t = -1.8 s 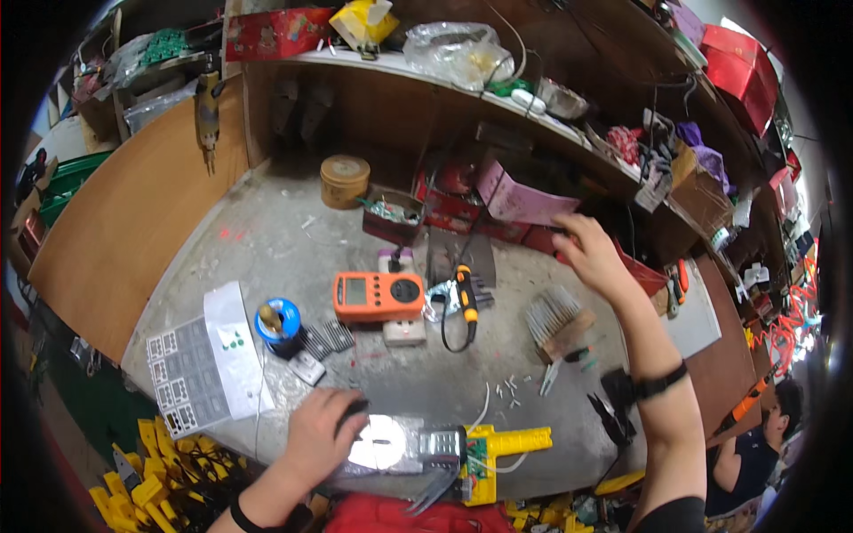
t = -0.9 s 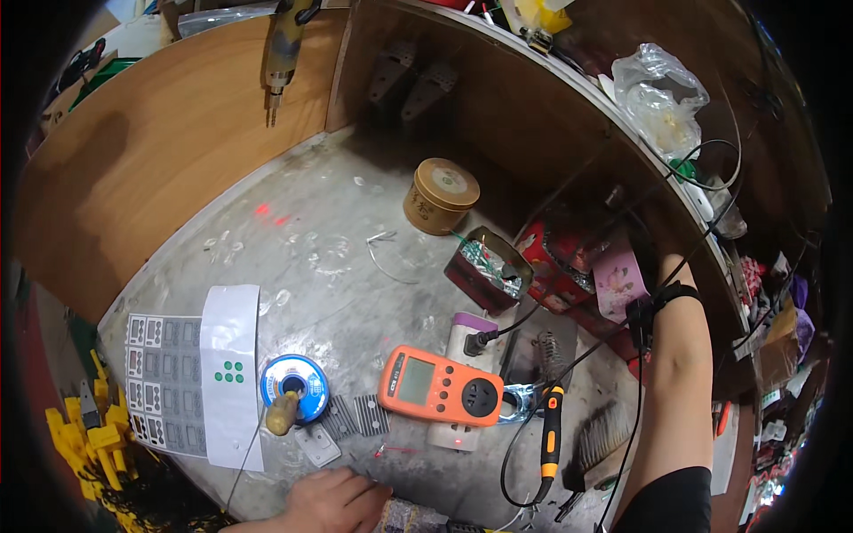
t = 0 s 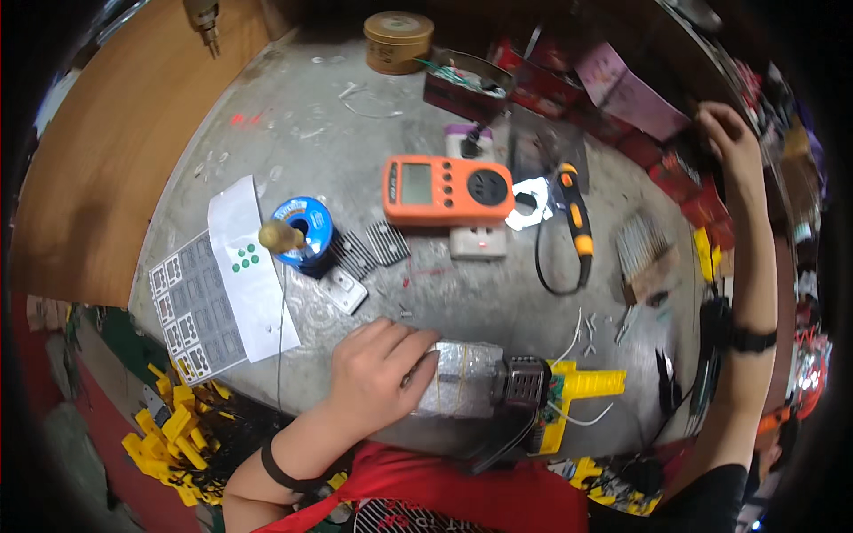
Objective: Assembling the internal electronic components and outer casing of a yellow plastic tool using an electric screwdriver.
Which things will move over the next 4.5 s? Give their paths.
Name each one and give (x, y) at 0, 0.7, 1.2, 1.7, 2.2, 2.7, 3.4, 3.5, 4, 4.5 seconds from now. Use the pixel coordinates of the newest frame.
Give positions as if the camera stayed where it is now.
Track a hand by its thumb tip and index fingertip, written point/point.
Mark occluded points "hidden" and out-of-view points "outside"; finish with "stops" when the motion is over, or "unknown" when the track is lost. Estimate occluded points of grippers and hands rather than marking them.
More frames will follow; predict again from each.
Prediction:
yellow plastic tool with metal heating plate: (540, 390) (585, 434) (585, 434) (585, 434) (585, 434) (562, 424) (554, 426) stops
dark green electric screwdriver: hidden (729, 398) (730, 362) (689, 419) (689, 417) (662, 465) (658, 467) (659, 468) (684, 437) (697, 420)
left hand: (430, 357)/(431, 340) (534, 455)/(560, 452) (544, 424)/(555, 410) (584, 423)/(586, 410) (586, 421)/(592, 403) (552, 414)/(607, 387) (545, 410)/(594, 380) (543, 409)/(590, 378) (551, 413)/(582, 385) (546, 411)/(576, 382)
right hand: (702, 113)/(696, 109) (604, 456)/(607, 426) (719, 376)/(718, 362) (749, 452)/(763, 408) (748, 455)/(762, 414) (730, 495)/(733, 449) (674, 508)/(679, 437) (664, 500)/(670, 428) (670, 465)/(665, 407) (675, 432)/(663, 374)

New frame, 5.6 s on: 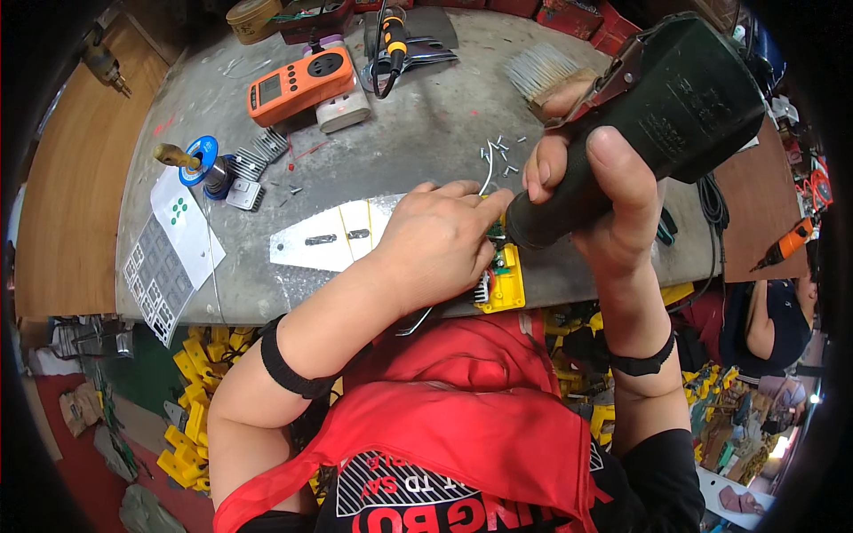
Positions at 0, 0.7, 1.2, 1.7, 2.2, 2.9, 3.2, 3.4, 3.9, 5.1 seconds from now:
yellow plastic tool with metal heating plate: (498, 256) (499, 256) (500, 257) (497, 258) (496, 254) (497, 255) (504, 265) (506, 265) (499, 256) (516, 229)
dark green electric screwdriver: (633, 140) (630, 143) (638, 145) (631, 142) (640, 156) (664, 183) (660, 187) (656, 188) (642, 180) (727, 240)
left hand: (484, 239)/(499, 195) (483, 237)/(495, 201) (480, 237)/(497, 192) (477, 240)/(493, 199) (471, 232)/(496, 199) (476, 231)/(496, 203) (493, 246)/(500, 227) (497, 235)/(506, 223) (482, 219)/(489, 207) (561, 242)/(566, 204)
right hand: (596, 127)/(545, 97) (597, 127)/(548, 98) (617, 129)/(552, 94) (599, 128)/(545, 97) (614, 137)/(559, 101) (714, 161)/(619, 86) (696, 159)/(614, 96) (701, 166)/(625, 98) (619, 156)/(571, 110) unknown

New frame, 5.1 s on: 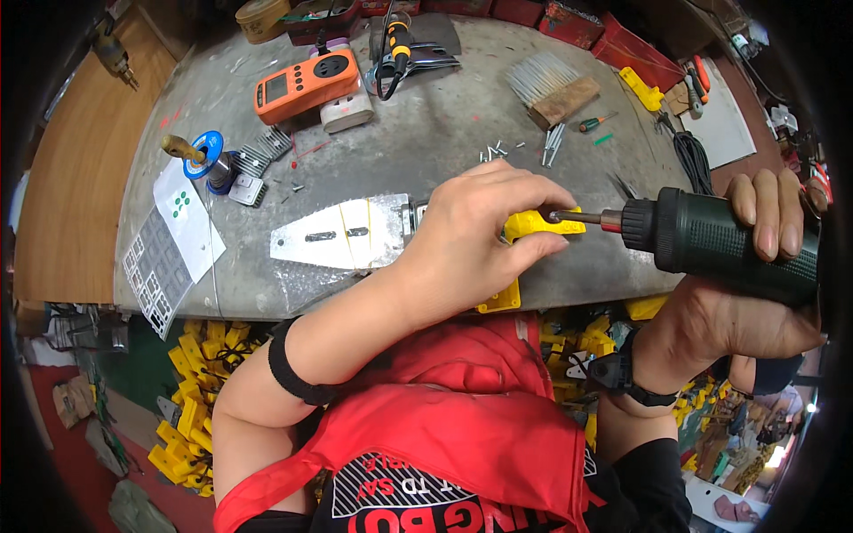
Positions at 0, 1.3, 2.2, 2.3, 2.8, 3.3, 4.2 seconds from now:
yellow plastic tool with metal heating plate: (513, 229) (513, 229) (490, 255) (487, 254) (491, 256) (494, 259) (489, 251)
dark green electric screwdriver: (720, 240) (691, 218) (654, 241) (653, 238) (635, 209) (634, 191) (660, 201)
left hand: (557, 243)/(562, 205) (532, 242)/(508, 224) (462, 230)/(498, 190) (463, 231)/(497, 190) (471, 230)/(497, 198) (476, 240)/(493, 205) (465, 234)/(488, 202)

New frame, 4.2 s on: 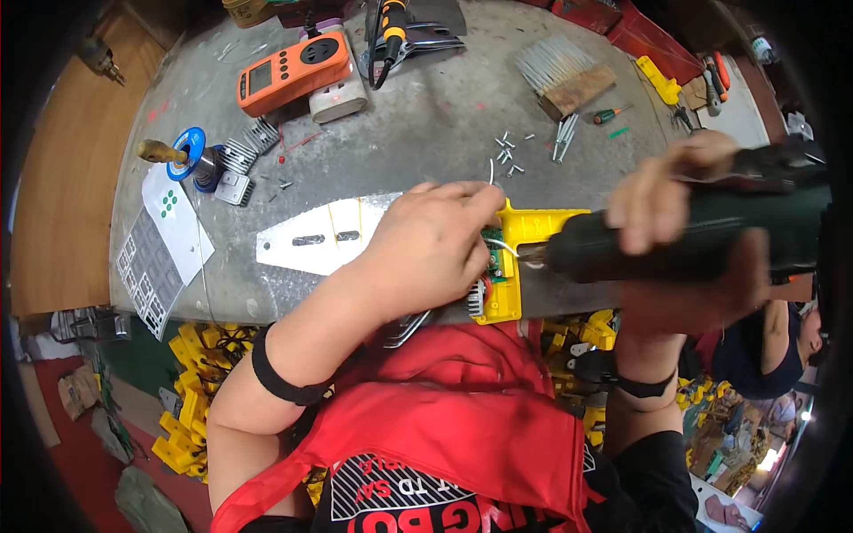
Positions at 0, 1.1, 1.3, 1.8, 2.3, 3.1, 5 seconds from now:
yellow plastic tool with metal heating plate: (494, 259) (495, 229) (491, 232) (470, 244) (479, 265) (483, 271) (494, 278)
dark green electric screwdriver: (693, 237) (715, 240) (715, 240) (715, 240) (714, 224) (657, 261) (636, 204)
left hand: (469, 237)/(497, 204) (403, 231)/(415, 271) (399, 227)/(415, 274) (372, 301)/(401, 210) (448, 261)/(496, 206) (458, 243)/(493, 194) (468, 259)/(487, 225)
right hand: (770, 240)/(679, 123) (567, 228)/(572, 185) (541, 227)/(557, 204) (651, 223)/(666, 188) (708, 250)/(716, 238) (779, 328)/(660, 143) (735, 244)/(568, 115)

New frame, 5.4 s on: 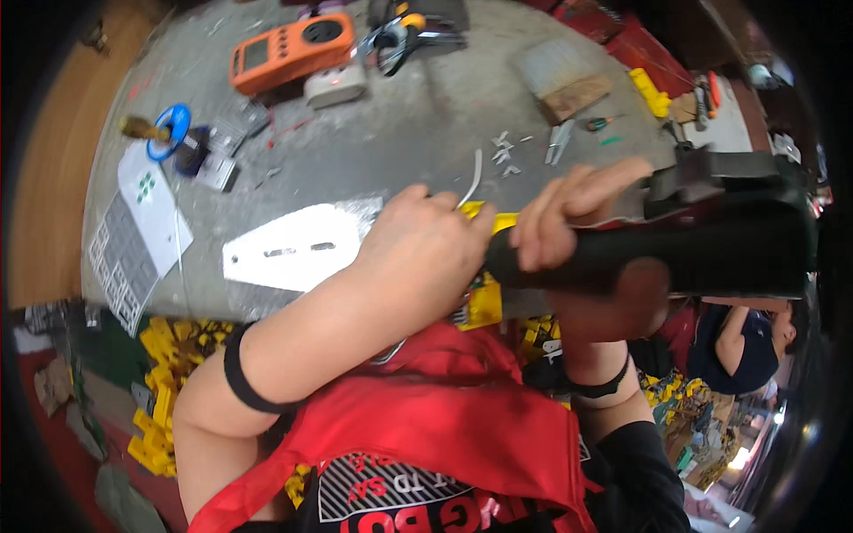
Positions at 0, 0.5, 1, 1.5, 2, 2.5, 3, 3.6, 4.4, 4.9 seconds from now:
yellow plastic tool with metal heating plate: (480, 286) (460, 255) (452, 246) (426, 228) (408, 236) (477, 234) (474, 233) (484, 241) (382, 233) (446, 161)
dark green electric screwdriver: (660, 247) (696, 164) (688, 223) stops
left hand: (457, 269)/(471, 233) (423, 249)/(467, 202) (403, 296)/(406, 204) (524, 280)/(510, 275) (502, 293)/(502, 277) (466, 273)/(480, 267) (439, 270)/(466, 267) (469, 257)/(480, 249) (509, 247)/(497, 237) (568, 157)/(562, 140)
right hand: (641, 247)/(558, 189) (684, 149)/(678, 146) (600, 249)/(593, 207) (553, 270)/(557, 263) (528, 259)/(536, 275) (509, 255)/(510, 271) (502, 265)/(513, 263) (520, 251)/(517, 263) (548, 228)/(542, 212) (620, 83)/(610, 93)

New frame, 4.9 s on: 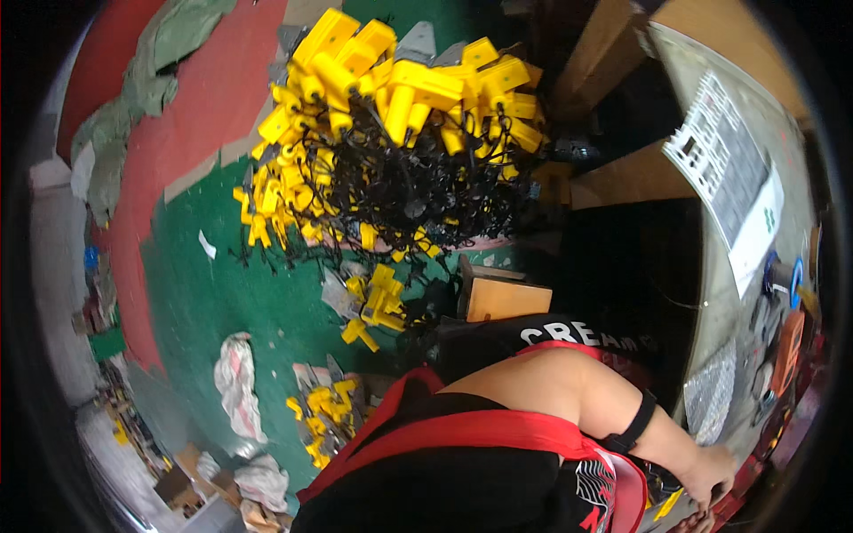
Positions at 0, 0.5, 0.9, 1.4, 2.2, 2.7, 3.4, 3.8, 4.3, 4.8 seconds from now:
yellow plastic tool with metal heating plate: (700, 433) (725, 412) (730, 416) (689, 415) (674, 482) (670, 483) (669, 478) (668, 472) (677, 477) (665, 415)
left hand: (700, 507)/(707, 502) (715, 510)/(720, 500) (705, 509)/(713, 504) (673, 497)/(682, 491) (669, 473)/(676, 483) (671, 478)/(673, 479) (664, 481)/(668, 477) (667, 470)/(667, 471) (666, 482)/(678, 481) (668, 383)/(716, 405)
right hand: (716, 511)/(710, 506) (751, 482)/(746, 479) (718, 472)/(715, 467) (686, 500)/(690, 486) (664, 503)/(658, 500) (657, 498)/(656, 503) (649, 509)/(648, 511) (650, 507)/(649, 509) outside outside

